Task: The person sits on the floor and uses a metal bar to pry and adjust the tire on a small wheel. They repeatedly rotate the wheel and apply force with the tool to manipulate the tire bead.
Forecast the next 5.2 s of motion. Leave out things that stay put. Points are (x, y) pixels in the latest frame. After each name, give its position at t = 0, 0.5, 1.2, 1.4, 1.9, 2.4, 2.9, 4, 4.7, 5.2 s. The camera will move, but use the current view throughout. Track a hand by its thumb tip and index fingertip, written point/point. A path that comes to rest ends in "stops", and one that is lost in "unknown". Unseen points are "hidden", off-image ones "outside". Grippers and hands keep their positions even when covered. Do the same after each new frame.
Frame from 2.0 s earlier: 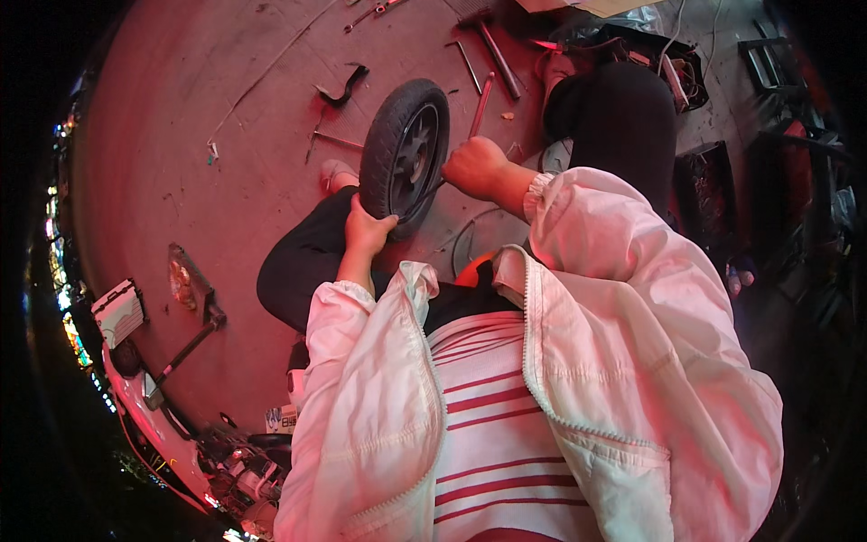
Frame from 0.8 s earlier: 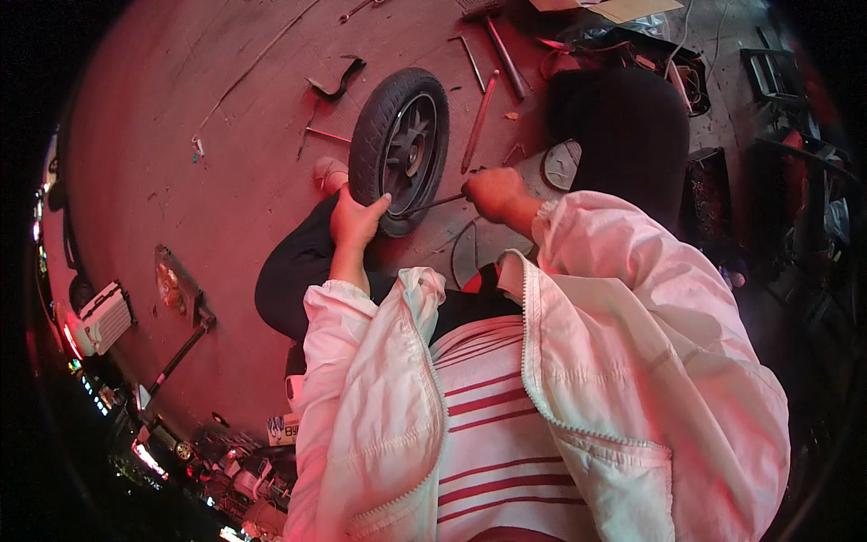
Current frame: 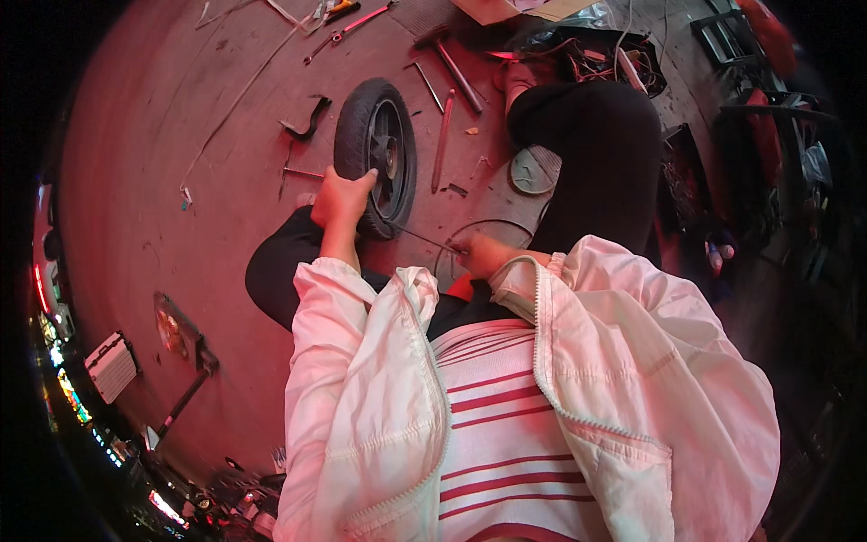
small black wheel with tire: (377, 154) (382, 140) (380, 171) (377, 170) (372, 169) (366, 171) (369, 171) (376, 179) (371, 177) (376, 161)
flat metal pry bar: (427, 240) (426, 223) (436, 225) (431, 224) (425, 227) (412, 221) (424, 188) hidden (414, 198) (423, 217)
left hand: (377, 174)/(333, 170) (389, 176)/(354, 169) (389, 200)/(352, 190) (377, 199)/(346, 190) (362, 196)/(339, 188) (349, 184)/(339, 180) (363, 204)/(344, 193) (379, 233)/(354, 212) (368, 222)/(344, 209) (365, 190)/(336, 180)
right hand: (456, 260)/(449, 249) (455, 244)/(451, 236) (474, 237)/(471, 234) (473, 238)/(470, 233) (479, 241)/(478, 235) (462, 245)/(470, 238) (476, 183)/(474, 176) (420, 177)/(423, 179) (450, 180)/(446, 180) (468, 220)/(462, 215)

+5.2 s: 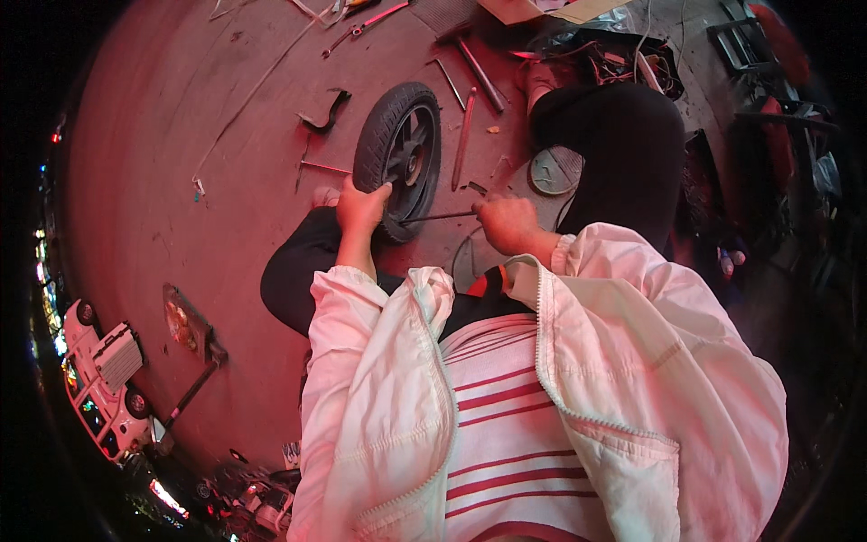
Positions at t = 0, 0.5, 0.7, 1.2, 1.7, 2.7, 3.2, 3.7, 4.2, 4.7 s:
flat metal pry bar: (446, 215) (443, 229) (442, 234) (464, 223) (481, 203) (472, 223) (466, 222) (480, 191) (478, 202) (465, 199)
left hand: (387, 186)/(357, 176) (390, 180)/(361, 169) (391, 178)/(357, 171) (392, 158)/(352, 164) (406, 180)/(372, 166) (408, 192)/(380, 173) (410, 190)/(380, 172) (405, 195)/(378, 178) (409, 198)/(376, 180) (397, 214)/(357, 186)
right hand: (491, 220)/(485, 215) (487, 246)/(488, 237) (488, 259)/(487, 250) (490, 246)/(495, 244) (499, 229)/(496, 219) (491, 241)/(490, 242) (485, 252)/(491, 251) (485, 218)/(491, 226) (484, 228)/(494, 236) (493, 220)/(497, 218)

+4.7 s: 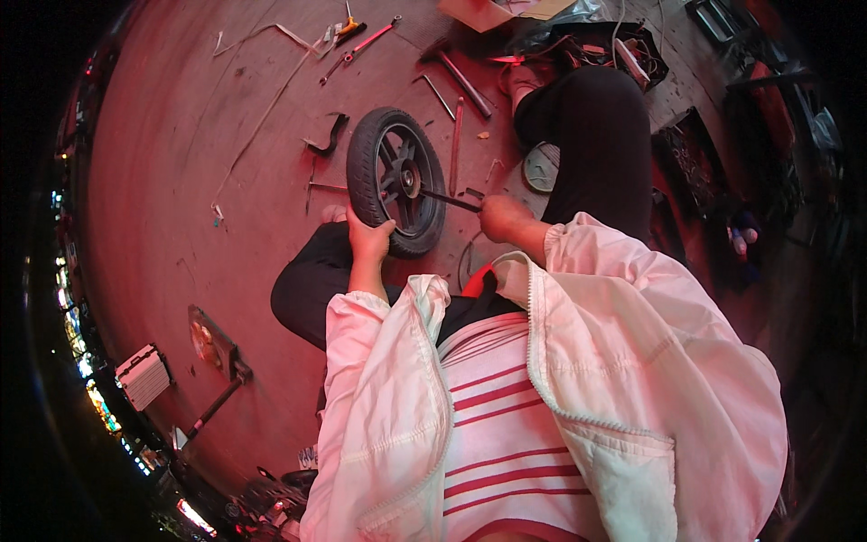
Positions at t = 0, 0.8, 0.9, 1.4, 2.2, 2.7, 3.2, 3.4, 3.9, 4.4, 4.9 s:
small black wheel with tire: (397, 180) (413, 172) (409, 171) (397, 173) (399, 161) (418, 173) (406, 167) (400, 176) (398, 182) (391, 174) (390, 171)
flat metal pry bar: (455, 202) (423, 211) (417, 207) (404, 203) (429, 218) (452, 209) (455, 206) (456, 199) (458, 185) (455, 186) (380, 186)
left hand: (392, 222)/(354, 199) (408, 225)/(377, 190) (405, 225)/(375, 190) (388, 206)/(361, 201) (385, 181)/(354, 178) (425, 201)/(391, 198) (415, 205)/(385, 198) (404, 206)/(374, 202) (411, 219)/(360, 197) (400, 204)/(358, 196) (389, 204)/(352, 194)
right hand: (484, 220)/(489, 218) (450, 194)/(450, 194) (444, 191)/(444, 190) (437, 176)/(436, 178) (464, 226)/(462, 224) (479, 202)/(481, 200) (483, 199)/(484, 195) (493, 193)/(488, 189) (498, 196)/(502, 182) (512, 200)/(489, 176) (435, 193)/(426, 183)

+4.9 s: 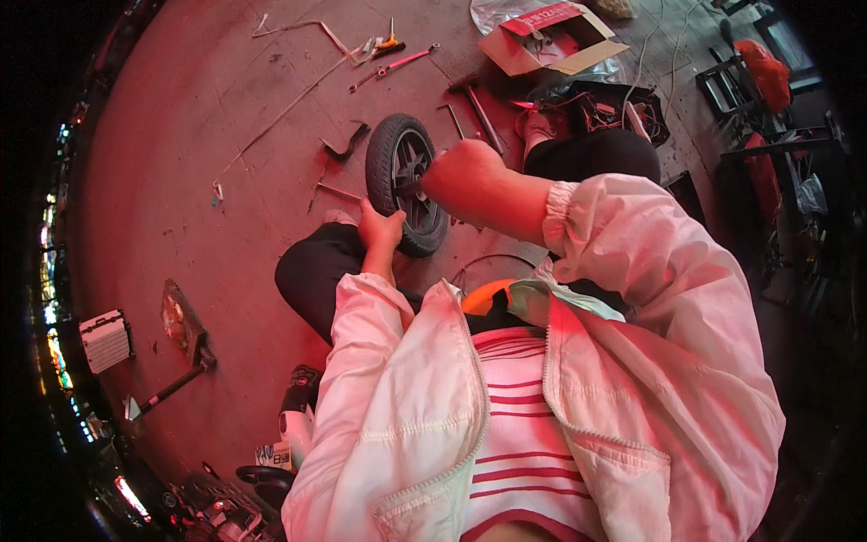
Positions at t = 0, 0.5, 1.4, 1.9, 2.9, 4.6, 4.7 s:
small black wheel with tire: (406, 183) (407, 206) (402, 176) (407, 192) (405, 214) (400, 208) (400, 209)
flat metal pry bar: (410, 187) (393, 194) (439, 203) (446, 220) (414, 202) (429, 220) (428, 221)
left hand: (400, 214)/(365, 197) (398, 213)/(374, 192) (400, 208)/(372, 187) (399, 197)/(370, 186) (391, 225)/(360, 207) (370, 202)/(350, 195) (369, 203)/(350, 195)
right hand: (460, 203)/(452, 193) (381, 166)/(375, 158) (481, 218)/(477, 216) (487, 215)/(489, 218) (457, 192)/(450, 186) (471, 235)/(469, 228) (471, 237)/(470, 230)

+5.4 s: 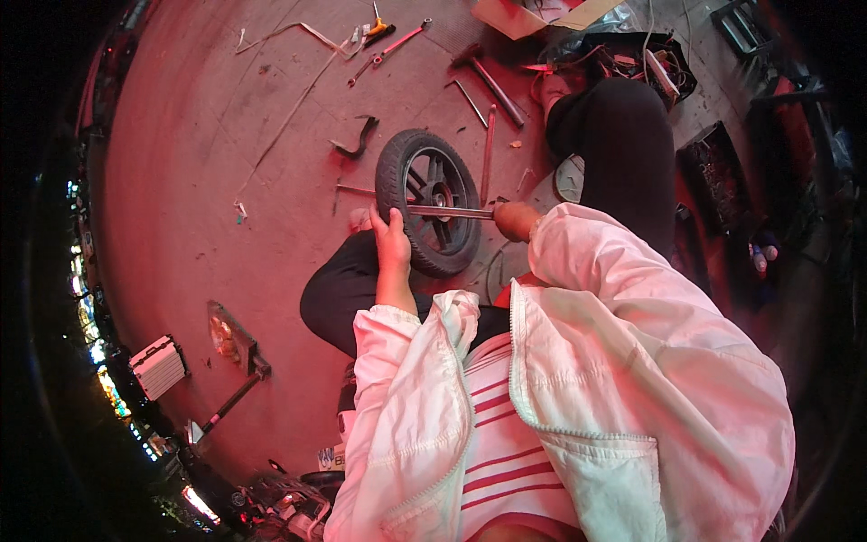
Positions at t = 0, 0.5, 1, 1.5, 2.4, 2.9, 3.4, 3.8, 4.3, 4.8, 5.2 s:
small black wheel with tire: (428, 201) (430, 199) (428, 203) (442, 206) (443, 215) (447, 217) (434, 213) stops
flat metal pry bar: (455, 211) (455, 205) (492, 213) (490, 191) (447, 194) (448, 192) (448, 191) (455, 192) (461, 196) (462, 200) (467, 202)
left hand: (393, 207)/(375, 199) (398, 211)/(376, 206) (410, 230)/(372, 214) (418, 220)/(387, 214) (435, 230)/(409, 208) (438, 232)/(417, 202) (418, 224)/(396, 204) (418, 224)/(396, 204) (421, 225)/(401, 207) (425, 226)/(401, 209) (428, 226)/(403, 208)
right hand: (506, 221)/(505, 221) (508, 207)/(510, 203) (530, 228)/(530, 227) (521, 210)/(514, 201) (489, 182)/(490, 178) (458, 158)/(457, 156) (501, 196)/(476, 180) (507, 202)/(490, 187) (509, 208)/(494, 193) (507, 213)/(503, 207) (510, 223)/(508, 214)

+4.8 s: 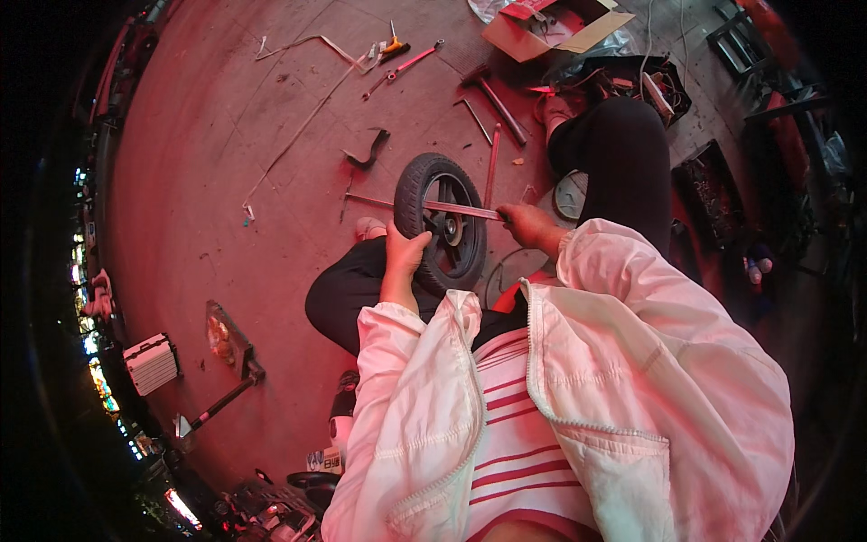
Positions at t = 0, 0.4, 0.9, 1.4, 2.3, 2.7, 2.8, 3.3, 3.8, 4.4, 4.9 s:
flat metal pry bar: (465, 210) (469, 213) (467, 216) (468, 215) (469, 204) (478, 201) (481, 204) (486, 211) (487, 209) (488, 212) (495, 206)
left hand: (428, 233)/(407, 216) (431, 233)/(408, 216) (432, 235)/(409, 217) (433, 233)/(412, 215) (425, 214)/(404, 200) (436, 227)/(409, 204) (442, 231)/(415, 203) (444, 235)/(411, 207) stops
right hand: (507, 224)/(503, 217) (510, 234)/(508, 226) (512, 237)/(509, 229) (515, 233)/(510, 232) (506, 233)/(507, 229) (519, 216)/(521, 216) (522, 219)/(524, 219) (524, 235)/(526, 231) (521, 235)/(525, 227) (522, 239)/(525, 231) (537, 216)/(538, 216)

